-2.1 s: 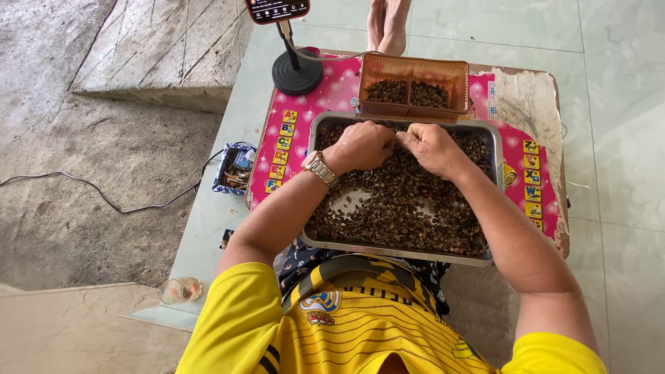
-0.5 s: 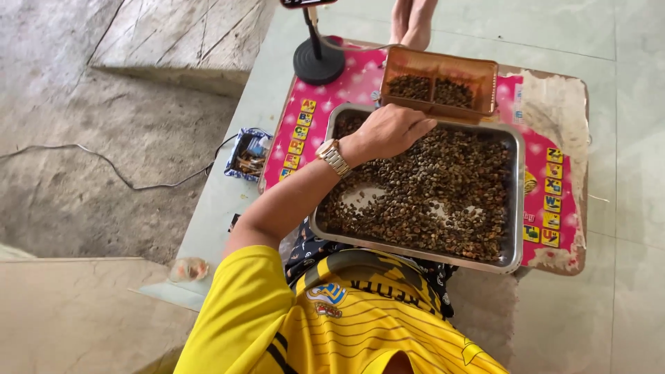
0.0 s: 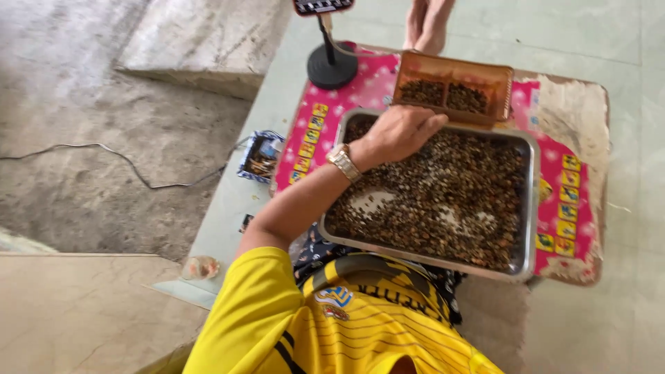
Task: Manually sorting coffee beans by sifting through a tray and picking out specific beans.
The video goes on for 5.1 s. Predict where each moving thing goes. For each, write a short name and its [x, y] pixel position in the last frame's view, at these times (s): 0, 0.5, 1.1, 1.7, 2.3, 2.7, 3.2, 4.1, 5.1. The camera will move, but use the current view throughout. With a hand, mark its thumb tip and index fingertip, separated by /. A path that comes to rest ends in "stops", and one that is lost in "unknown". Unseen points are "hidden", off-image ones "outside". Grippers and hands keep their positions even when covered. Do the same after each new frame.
pile of coffee beans: [436, 192] [436, 192] [428, 189] stops
left hand: [440, 119]/[423, 135] [437, 115]/[428, 131] [423, 148]/[416, 138] [416, 158]/[414, 151] [411, 143]/[421, 142] [407, 152]/[408, 148] [415, 134]/[416, 136] stops

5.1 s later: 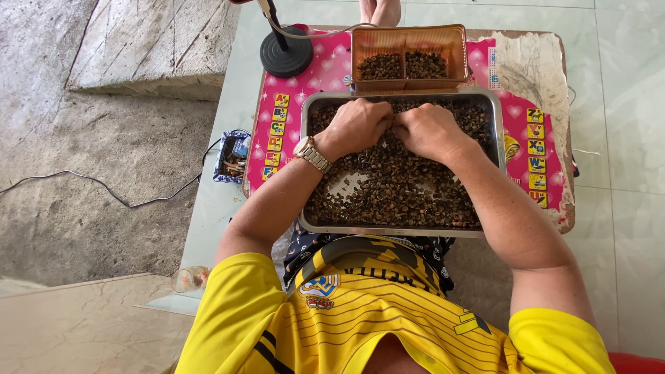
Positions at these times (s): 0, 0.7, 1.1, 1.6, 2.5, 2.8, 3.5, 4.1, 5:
left hand: [383, 122]/[382, 122] [379, 139]/[380, 136] [381, 132]/[377, 131] [383, 126]/[379, 126] [391, 124]/[390, 129] [383, 115]/[388, 119] [381, 138]/[382, 136] [393, 116]/[384, 119] [390, 138]/[388, 138]
right hand: [400, 129]/[399, 132] [393, 145]/[394, 140] [397, 144]/[397, 139] [399, 133]/[401, 133] [410, 108]/[394, 105] [398, 146]/[398, 141] [399, 125]/[406, 129] [398, 91]/[418, 120] [405, 137]/[406, 132]

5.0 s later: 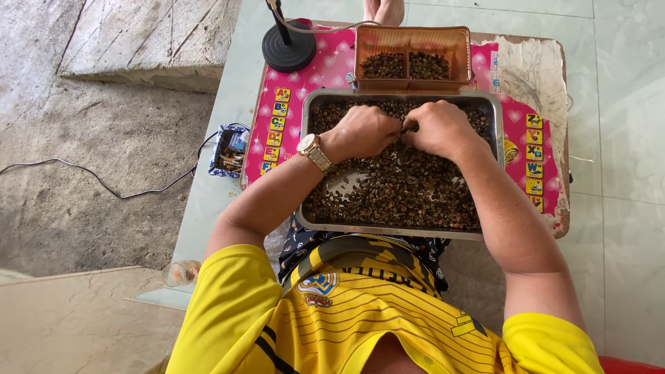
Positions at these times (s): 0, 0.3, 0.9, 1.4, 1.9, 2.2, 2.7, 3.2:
left hand: [391, 138]/[389, 138] [394, 102]/[393, 107] [386, 142]/[388, 138] [394, 133]/[397, 130] [393, 120]/[377, 127] [392, 119]/[384, 121] [391, 139]/[393, 134] [395, 109]/[386, 108]
right hand: [406, 138]/[407, 133] [400, 125]/[401, 135] [400, 145]/[402, 141] [401, 139]/[402, 137] [406, 112]/[402, 120] [408, 109]/[400, 114] [404, 143]/[402, 140] [406, 114]/[407, 126]

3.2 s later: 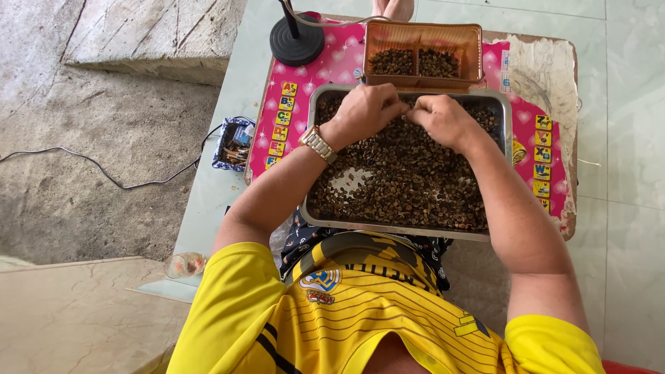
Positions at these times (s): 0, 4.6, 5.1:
left hand: [401, 108]/[392, 107] [410, 59]/[405, 61] [406, 77]/[400, 80]

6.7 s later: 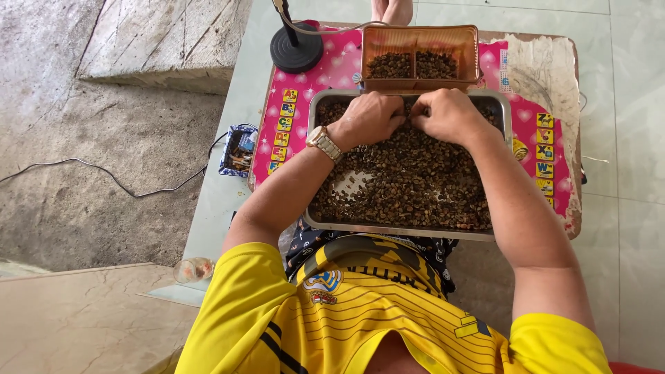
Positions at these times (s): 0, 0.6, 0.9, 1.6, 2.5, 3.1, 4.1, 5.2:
left hand: [398, 121]/[394, 118] [395, 118]/[393, 118] [394, 126]/[389, 125] [392, 108]/[395, 113] [386, 131]/[382, 131] [396, 114]/[392, 111] [410, 90]/[388, 108] [378, 145]/[369, 138]
right hand: [421, 124]/[413, 121] [413, 120]/[414, 122] [416, 102]/[418, 107] [408, 132]/[408, 128] [407, 141]/[411, 139] [405, 129]/[413, 131] [398, 140]/[402, 134] [401, 142]/[404, 139]

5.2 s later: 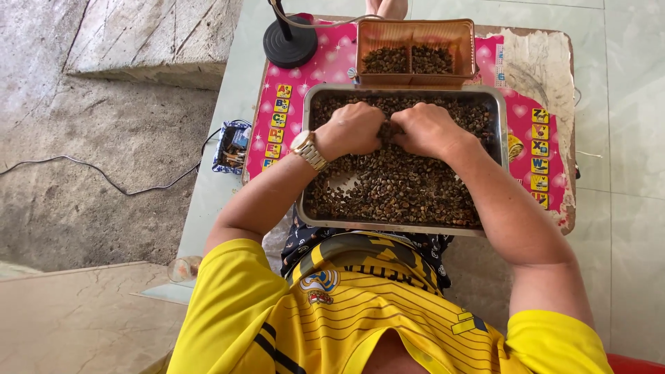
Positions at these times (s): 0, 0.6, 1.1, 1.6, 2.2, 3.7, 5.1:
left hand: [375, 142]/[367, 135] [392, 112]/[389, 118] [400, 91]/[396, 100] [392, 132]/[392, 129] [394, 136]/[394, 132] [388, 139]/[384, 131] [384, 138]/[384, 132]
right hand: [399, 139]/[402, 135] [409, 132]/[412, 125] [399, 136]/[404, 137] [409, 112]/[413, 121] [415, 99]/[408, 105] [402, 144]/[399, 138] [392, 148]/[393, 138]

